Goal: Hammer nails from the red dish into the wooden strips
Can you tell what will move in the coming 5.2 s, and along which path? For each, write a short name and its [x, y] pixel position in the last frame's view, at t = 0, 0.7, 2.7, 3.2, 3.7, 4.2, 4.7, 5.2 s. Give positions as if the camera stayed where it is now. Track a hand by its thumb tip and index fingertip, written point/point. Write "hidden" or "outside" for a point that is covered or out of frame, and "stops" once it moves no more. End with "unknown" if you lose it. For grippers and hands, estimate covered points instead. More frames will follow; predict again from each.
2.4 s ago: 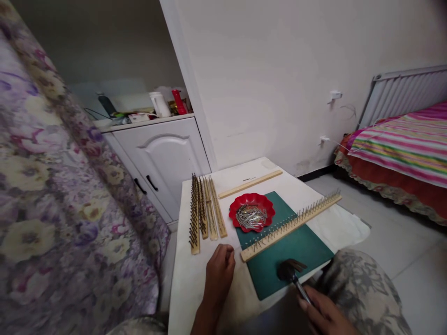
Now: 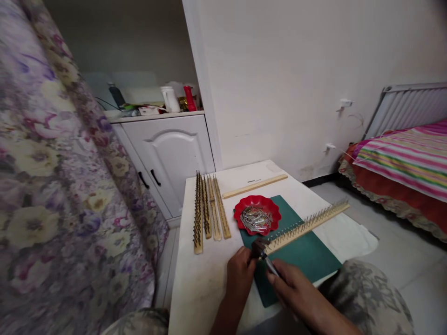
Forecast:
claw hammer: [268, 264] [289, 277] hidden hidden [300, 287] [299, 290] stops
steel nail: hidden hidden [261, 211] [254, 210] [242, 221] [239, 257] [246, 258] [251, 254]
left hand: [253, 259]/[255, 265] [255, 258]/[257, 262] [257, 217]/[260, 216] [253, 212]/[252, 215] [242, 225]/[243, 225] [239, 257]/[242, 261] [243, 259]/[247, 264] [249, 256]/[251, 260]
right hand: [267, 273]/[274, 285] [289, 291]/[292, 306] unknown

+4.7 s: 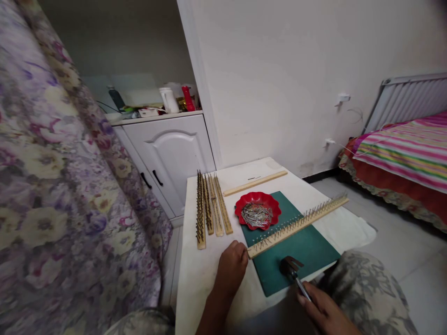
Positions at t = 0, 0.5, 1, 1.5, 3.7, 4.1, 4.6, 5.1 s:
claw hammer: [297, 279] [296, 280] [270, 258] [262, 256] [303, 278] [302, 280] [302, 280] [298, 281]
steel nail: [247, 250] [251, 247] [251, 248] hidden [257, 252] hidden hidden hidden
steel nail: hidden hidden hidden hidden [256, 219] [247, 249] [251, 250] [253, 250]
left hand: [244, 253]/[248, 257] [250, 249]/[251, 253] [251, 251]/[251, 257] [250, 252]/[250, 257] [255, 219]/[255, 217] [248, 251]/[247, 251] [252, 253]/[253, 256] [252, 254]/[254, 256]
right hand: [297, 296]/[294, 301] [297, 298]/[293, 296] [270, 268]/[276, 281] [259, 264]/[263, 272] [305, 292]/[299, 299] [304, 292]/[303, 304] [303, 292]/[304, 304] [299, 294]/[296, 301]

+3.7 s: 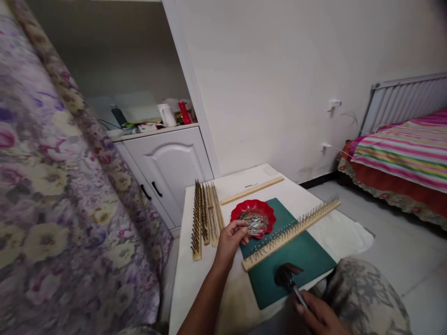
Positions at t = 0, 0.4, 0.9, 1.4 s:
steel nail: [248, 228] [241, 259] [245, 260] [247, 260]
left hand: [247, 228]/[247, 226] [241, 261]/[241, 262] [246, 263]/[248, 266] [246, 264]/[248, 266]

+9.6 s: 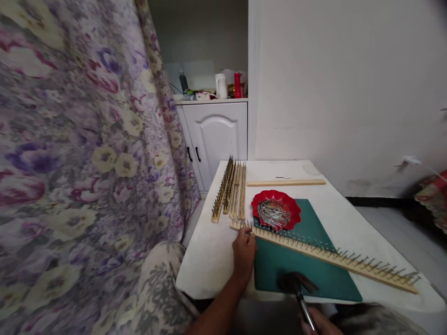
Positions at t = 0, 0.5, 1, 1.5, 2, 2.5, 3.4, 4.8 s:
claw hammer: hidden hidden [292, 276] [264, 241] [260, 238] [276, 248] [278, 264] [255, 237]

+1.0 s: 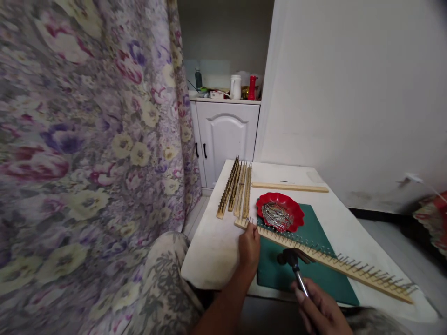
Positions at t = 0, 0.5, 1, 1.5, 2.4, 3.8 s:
claw hammer: [297, 273] [271, 238] [267, 234] [283, 246] [284, 260] [263, 233]
left hand: [256, 231]/[259, 234] [255, 231]/[259, 234] [255, 233]/[259, 234] [254, 233]/[255, 230] [251, 230]/[253, 227] [250, 231]/[255, 233]
right hand: [294, 289]/[292, 295] [266, 240]/[268, 249] [262, 236]/[264, 244] [277, 251]/[280, 262] [280, 269]/[280, 276] [257, 234]/[261, 242]

